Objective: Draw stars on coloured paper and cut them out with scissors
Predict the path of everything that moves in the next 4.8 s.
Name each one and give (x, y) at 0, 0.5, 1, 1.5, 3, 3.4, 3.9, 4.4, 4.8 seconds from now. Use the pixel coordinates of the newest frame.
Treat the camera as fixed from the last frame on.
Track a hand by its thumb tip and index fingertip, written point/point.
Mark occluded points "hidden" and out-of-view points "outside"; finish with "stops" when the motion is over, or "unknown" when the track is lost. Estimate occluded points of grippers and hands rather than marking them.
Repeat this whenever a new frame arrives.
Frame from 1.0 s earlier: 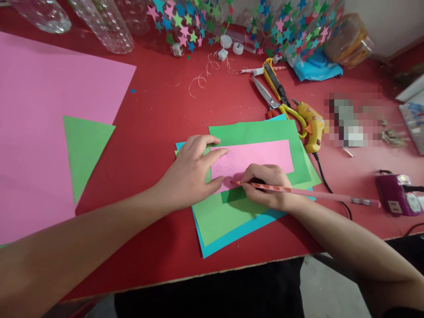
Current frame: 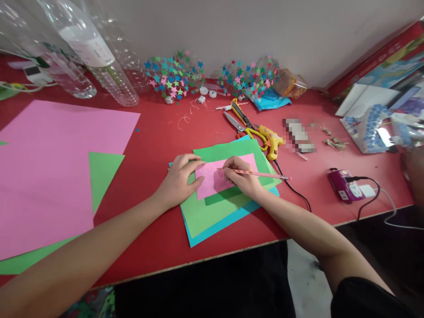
pink pencil: (254, 173) (262, 171) (256, 167) (253, 164) (254, 165) (253, 163) (253, 164) (255, 164) (257, 163)
right hand: (224, 171)/(226, 172) (232, 162)/(232, 164) (226, 169)/(228, 167) (223, 166)/(228, 167) (225, 170)/(228, 170) (225, 169)/(228, 170) (224, 168)/(229, 170) (226, 166)/(229, 167) (228, 168)/(231, 169)

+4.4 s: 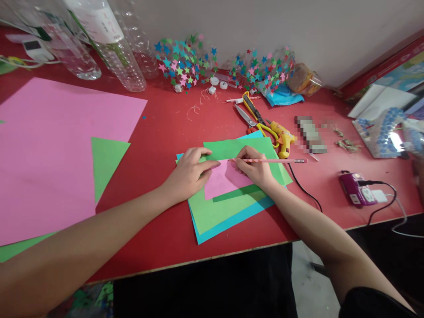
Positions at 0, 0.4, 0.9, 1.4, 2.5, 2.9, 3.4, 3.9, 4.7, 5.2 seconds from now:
pink pencil: (268, 161) (270, 160) (270, 160) (267, 163) (267, 165) (270, 164) (271, 165) (267, 168) (277, 163) (272, 173)
right hand: (236, 161)/(240, 163) (239, 163)/(242, 165) (239, 165)/(243, 166) (236, 164)/(240, 166) (236, 163)/(239, 166) (239, 163)/(242, 165) (239, 164)/(242, 165) (235, 167)/(239, 169) (240, 162)/(243, 162) (236, 174)/(237, 176)

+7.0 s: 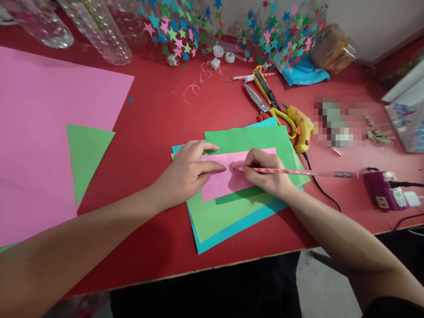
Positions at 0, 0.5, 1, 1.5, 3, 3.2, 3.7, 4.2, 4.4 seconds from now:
pink pencil: (294, 171) (298, 171) (291, 172) (287, 175) (294, 179) (292, 180) (299, 167) (300, 178) (295, 190)
left hand: (213, 167)/(224, 170) (213, 167)/(225, 170) (214, 167)/(224, 169) (214, 166)/(224, 167) (215, 167)/(224, 167) (215, 166)/(224, 166) (212, 165)/(225, 166) (216, 175)/(224, 158) (218, 178)/(225, 162)
right hand: (245, 169)/(250, 172) (246, 171)/(253, 174) (242, 171)/(246, 174) (239, 173)/(242, 174) (244, 173)/(247, 176) (242, 174)/(246, 178) (251, 158)/(253, 165) (249, 169)/(249, 168) (245, 180)/(242, 180)

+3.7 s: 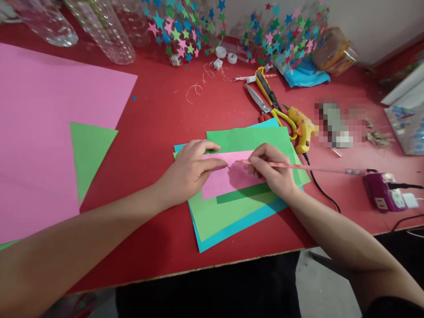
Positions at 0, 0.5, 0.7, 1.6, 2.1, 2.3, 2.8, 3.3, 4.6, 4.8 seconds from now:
pink pencil: (299, 167) (301, 178) (296, 190) (291, 178) (293, 177) (296, 176) (298, 174) (295, 179) (295, 183) (297, 182)
left hand: (214, 165)/(227, 166) (218, 174)/(225, 158) (219, 177)/(226, 162) stops
right hand: (252, 158)/(255, 165) (251, 169)/(251, 168) (246, 180)/(243, 180) (240, 176)/(245, 180) (241, 173)/(248, 177) (243, 175)/(250, 178) (246, 178)/(250, 181) (242, 178)/(246, 181) (240, 174)/(249, 179) (243, 174)/(251, 178)

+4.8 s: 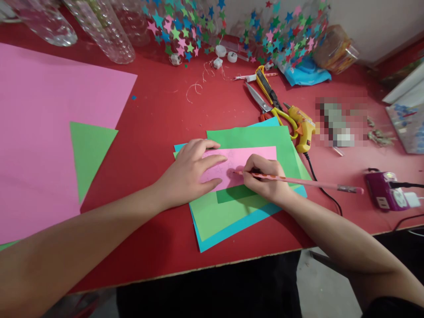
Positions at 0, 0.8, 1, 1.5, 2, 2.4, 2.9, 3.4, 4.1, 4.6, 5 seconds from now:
pink pencil: (298, 181) (299, 182) (299, 184) (295, 187) (294, 176) (258, 185) (254, 182) (265, 171) (258, 195) (256, 181) (262, 184)
small pink paper strip: (238, 168) (238, 168) (238, 168) (238, 168) (238, 168) (238, 168) (235, 168) (224, 164) (203, 124) stops
dark green paper sheet: (249, 138) (249, 138) (249, 138) (249, 138) (249, 138) (249, 138) (249, 138) (243, 178) (249, 195) (247, 195) (253, 196)
left hand: (221, 178)/(226, 161) (221, 177)/(227, 161) (222, 177)/(226, 161) (223, 177)/(226, 161) (217, 168)/(224, 156) (207, 153)/(215, 142) (208, 165)/(218, 147) (198, 147)/(202, 144) (183, 111)/(190, 104) (227, 180)/(226, 154) (229, 184)/(230, 154)
right hand: (243, 174)/(252, 177) (244, 175)/(252, 179) (244, 178)/(250, 183) (242, 183)/(246, 187) (260, 150)/(255, 148) (232, 186)/(234, 156) (232, 183)/(234, 154) (243, 163)/(253, 138) (235, 178)/(234, 171) (238, 167)/(240, 152) (245, 157)/(242, 156)

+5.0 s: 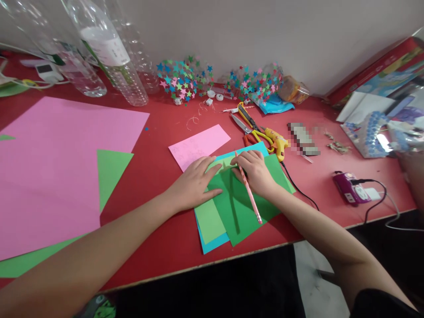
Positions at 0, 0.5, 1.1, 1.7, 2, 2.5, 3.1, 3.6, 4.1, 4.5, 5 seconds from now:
pink pencil: (248, 187) (266, 174) (264, 168) (265, 166) (263, 169) (261, 170) (261, 170) (262, 170) (265, 170) (268, 169) (265, 171)
dark green paper sheet: (244, 200) (244, 193) (246, 189) stops
left hand: (223, 190)/(222, 167) (222, 188)/(224, 164) (221, 195)/(225, 183) (221, 200)/(224, 186) stops
right hand: (233, 167)/(231, 167) (230, 155)/(229, 162) (229, 168)/(229, 167) (229, 170)/(229, 169) (229, 173)/(231, 174) (228, 175)/(230, 177) (227, 173)/(229, 176) (227, 169)/(231, 172) (229, 172)/(233, 174) stops

